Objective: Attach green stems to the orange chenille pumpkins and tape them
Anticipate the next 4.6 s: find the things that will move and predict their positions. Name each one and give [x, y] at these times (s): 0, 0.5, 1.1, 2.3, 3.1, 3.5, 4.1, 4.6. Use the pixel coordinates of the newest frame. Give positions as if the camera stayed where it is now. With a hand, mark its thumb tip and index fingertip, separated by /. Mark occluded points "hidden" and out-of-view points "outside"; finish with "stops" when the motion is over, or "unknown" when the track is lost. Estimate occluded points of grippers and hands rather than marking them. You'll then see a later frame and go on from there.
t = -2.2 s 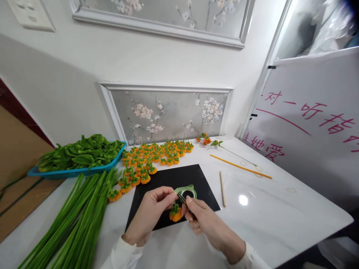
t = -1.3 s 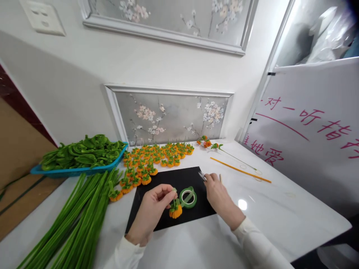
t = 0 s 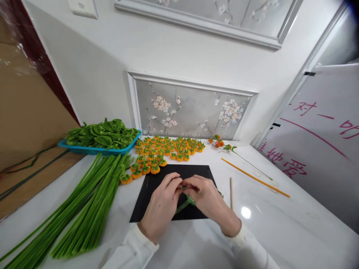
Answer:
left hand: [177, 187]/[186, 182] [178, 186]/[184, 190] [181, 186]/[186, 192] [183, 189]/[187, 193] [182, 188]/[187, 191] [180, 187]/[185, 192] [182, 188]/[187, 194] [182, 189]/[187, 195]
right hand: [189, 188]/[181, 191] [191, 186]/[182, 188] [189, 188]/[186, 183] [193, 185]/[188, 191] [190, 187]/[189, 193] [188, 191]/[186, 182] [191, 186]/[187, 188] [193, 186]/[191, 193]

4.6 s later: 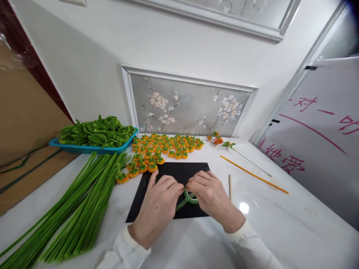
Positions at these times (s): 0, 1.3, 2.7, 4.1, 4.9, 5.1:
orange chenille pumpkin with green stem: hidden hidden hidden [175, 175] [181, 180] [183, 181]
left hand: [179, 188]/[185, 194] [185, 194]/[184, 202] [181, 180]/[185, 191] [183, 183]/[181, 189] [184, 188]/[182, 192] [186, 188]/[182, 196]
right hand: [191, 186]/[188, 193] [187, 188]/[190, 198] [192, 186]/[191, 196] [179, 190]/[177, 202] [189, 186]/[186, 177] [196, 184]/[192, 173]

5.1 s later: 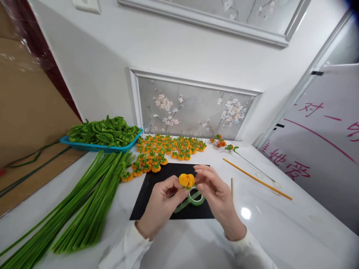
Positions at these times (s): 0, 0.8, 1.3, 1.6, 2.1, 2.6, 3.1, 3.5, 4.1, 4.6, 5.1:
left hand: [190, 188]/[185, 195] [189, 191]/[192, 189] [190, 192]/[195, 186] [191, 191]/[195, 187] [188, 189]/[197, 184] [185, 189]/[187, 170] [183, 188]/[189, 178] [184, 188]/[192, 177] [186, 184]/[186, 181] [184, 181]/[190, 177] [184, 182]/[190, 180]
right hand: [199, 184]/[196, 174] [195, 188]/[193, 188] [195, 185]/[196, 185] [194, 185]/[195, 187] [193, 186]/[194, 185] [193, 187]/[196, 174] [195, 184]/[193, 178] [194, 182]/[193, 178] [191, 185]/[187, 184] [191, 183]/[190, 178] [191, 182]/[188, 187]

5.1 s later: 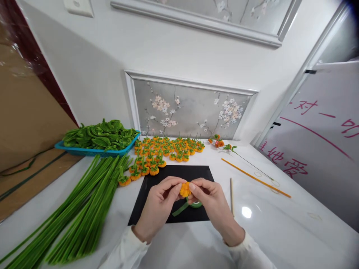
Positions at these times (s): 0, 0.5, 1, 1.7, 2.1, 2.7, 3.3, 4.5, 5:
orange chenille pumpkin with green stem: [185, 190] [185, 182] [185, 184] [185, 185] [185, 187] [183, 185] [184, 182] stops
left hand: [182, 185]/[189, 182] [179, 181]/[183, 175] [183, 184]/[185, 178] [185, 190]/[187, 179] [188, 193]/[185, 185] [182, 189]/[183, 185] [181, 185]/[181, 178] [179, 185]/[180, 188] [179, 183]/[178, 185]
right hand: [190, 185]/[187, 190] [193, 183]/[190, 175] [190, 189]/[183, 178] [192, 188]/[189, 180] [191, 189]/[187, 189] [189, 186]/[183, 188] [187, 179]/[184, 185] [187, 181]/[185, 186] [188, 179]/[185, 183]

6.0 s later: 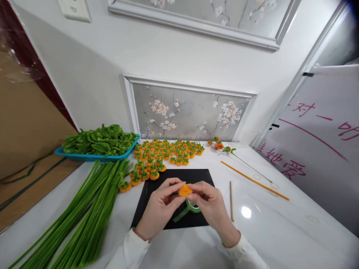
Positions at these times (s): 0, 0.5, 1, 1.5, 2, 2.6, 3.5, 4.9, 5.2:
orange chenille pumpkin with green stem: [185, 191] [183, 187] [186, 188] [185, 190] [187, 192] [187, 193] [184, 189] [179, 188] [182, 171]
left hand: [184, 196]/[189, 185] [183, 195]/[181, 176] [184, 195]/[183, 183] [182, 195]/[182, 190] [183, 194]/[188, 191] [182, 193]/[191, 188] [186, 194]/[186, 185] [181, 191]/[178, 182] [176, 188]/[174, 181]
right hand: [188, 195]/[186, 188] [187, 197]/[188, 177] [189, 190]/[187, 186] [187, 194]/[187, 190] [188, 193]/[186, 191] [187, 192]/[187, 190] [186, 195]/[185, 186] [184, 193]/[184, 196] [193, 171]/[190, 174]

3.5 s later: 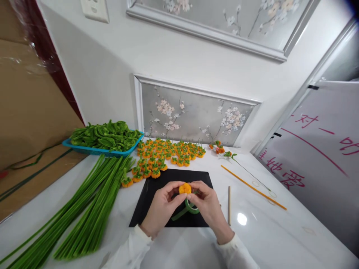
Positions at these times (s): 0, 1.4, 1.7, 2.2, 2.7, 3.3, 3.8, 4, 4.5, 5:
orange chenille pumpkin with green stem: [185, 189] [180, 187] [183, 172] [185, 174] [191, 164] [191, 164] hidden hidden hidden hidden
orange chenille pumpkin with green stem: [164, 167] [164, 167] [164, 167] [164, 167] [164, 167] [164, 167] [164, 167] [164, 169] [181, 196] [174, 184]
left hand: [187, 194]/[187, 185] [182, 190]/[180, 181] [177, 187]/[176, 180] [169, 183]/[170, 180] [174, 185]/[176, 184] [176, 190]/[178, 188] [176, 190]/[177, 188] [176, 190]/[176, 187] [183, 188]/[184, 185] [175, 181]/[177, 178]
right hand: [187, 195]/[186, 186] [185, 193]/[184, 196] [194, 172]/[191, 175] [192, 165]/[191, 169] [196, 158]/[195, 161] [189, 157]/[186, 156] [163, 163]/[161, 160] [168, 162]/[166, 164] [188, 180]/[186, 180] [185, 211]/[183, 212]

